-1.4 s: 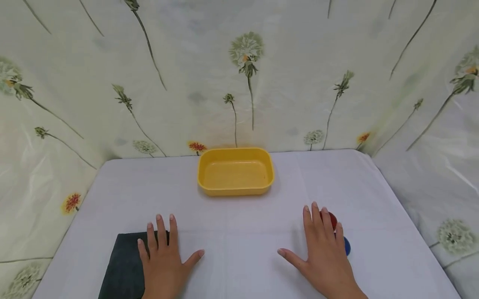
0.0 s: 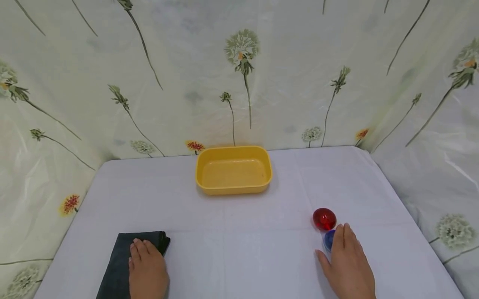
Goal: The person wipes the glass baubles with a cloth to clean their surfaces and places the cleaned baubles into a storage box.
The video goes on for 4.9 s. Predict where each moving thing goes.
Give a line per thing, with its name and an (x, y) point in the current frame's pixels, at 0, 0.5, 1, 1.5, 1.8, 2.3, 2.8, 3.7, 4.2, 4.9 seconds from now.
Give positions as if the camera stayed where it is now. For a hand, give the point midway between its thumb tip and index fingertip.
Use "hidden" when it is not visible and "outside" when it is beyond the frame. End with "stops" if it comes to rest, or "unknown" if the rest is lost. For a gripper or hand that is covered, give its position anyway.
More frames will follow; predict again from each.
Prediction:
dark gray folded cloth: (132, 265) (133, 263) (154, 245) (200, 237) (220, 241) (220, 243) (219, 243) (221, 246) (219, 247) (217, 243)
blue glass ball: (332, 241) (337, 243) (326, 253) (281, 236) (254, 233) (232, 235) (223, 242) (225, 241) (223, 240) (220, 236)
left hand: (161, 247) (161, 246) (165, 229) (202, 216) (213, 218) (227, 222) (230, 223) (232, 228) (231, 228) (228, 224)
right hand: (334, 240) (342, 240) (332, 249) (285, 229) (259, 226) (241, 229) (233, 239) (234, 239) (234, 235) (233, 233)

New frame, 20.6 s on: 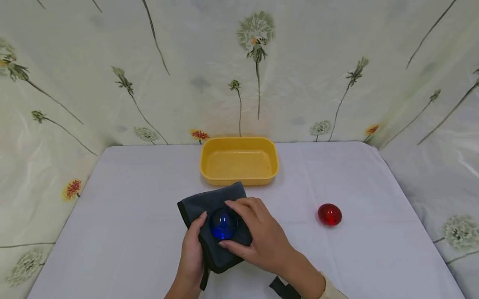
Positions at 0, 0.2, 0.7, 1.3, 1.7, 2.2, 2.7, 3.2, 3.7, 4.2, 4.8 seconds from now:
dark gray folded cloth: (216, 227) (217, 228) (217, 228) (221, 230) (219, 228) (221, 230) (220, 230) (224, 232) (221, 230) (220, 229) (226, 232)
blue glass ball: (223, 224) (224, 224) (225, 225) (227, 226) (226, 223) (228, 225) (227, 225) (232, 226) (228, 225) (228, 224) (233, 227)
left hand: (219, 205) (220, 207) (220, 207) (226, 208) (224, 206) (225, 208) (225, 206) (228, 208) (227, 208) (226, 206) (231, 208)

